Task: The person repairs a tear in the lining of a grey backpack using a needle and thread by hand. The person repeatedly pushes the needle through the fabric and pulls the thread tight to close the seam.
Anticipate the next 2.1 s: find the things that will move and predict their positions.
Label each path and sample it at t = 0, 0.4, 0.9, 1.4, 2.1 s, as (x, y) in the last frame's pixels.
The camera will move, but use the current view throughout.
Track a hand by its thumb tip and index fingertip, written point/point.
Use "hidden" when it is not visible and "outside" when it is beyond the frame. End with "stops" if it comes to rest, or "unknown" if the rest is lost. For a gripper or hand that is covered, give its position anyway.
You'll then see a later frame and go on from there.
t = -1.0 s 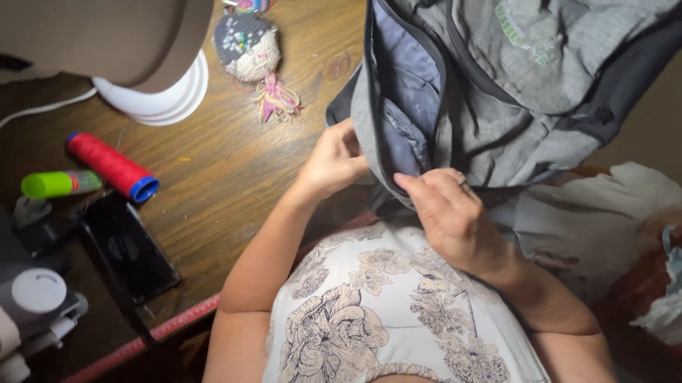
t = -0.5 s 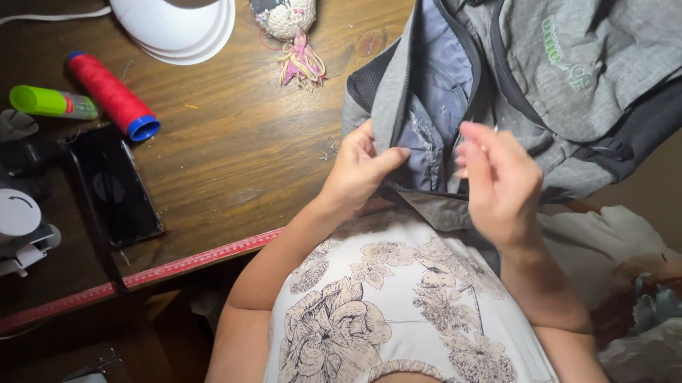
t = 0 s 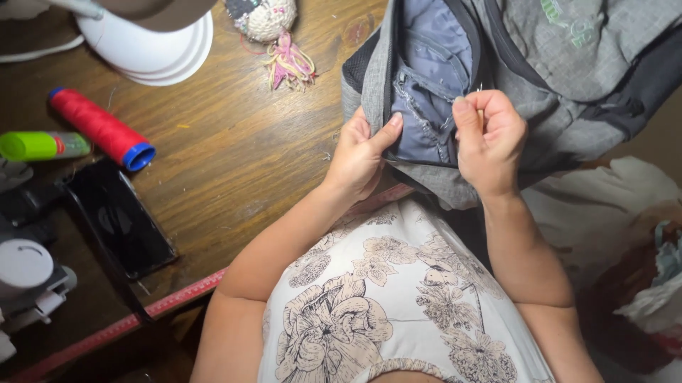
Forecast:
grey backpack: (496, 74) (492, 100) (497, 105) (497, 99) (499, 84)
seam ripper with cream handle: (481, 106) (481, 181) (476, 186) (486, 168) (492, 171)
left hand: (404, 109)/(397, 101) (436, 155)/(426, 134) (437, 167)/(418, 140) (446, 136)/(434, 120) (445, 101)/(440, 102)
right hand: (460, 98)/(457, 110) (455, 173)/(463, 172) (457, 173)/(462, 176) (461, 154)/(469, 159) (443, 193)/(474, 164)

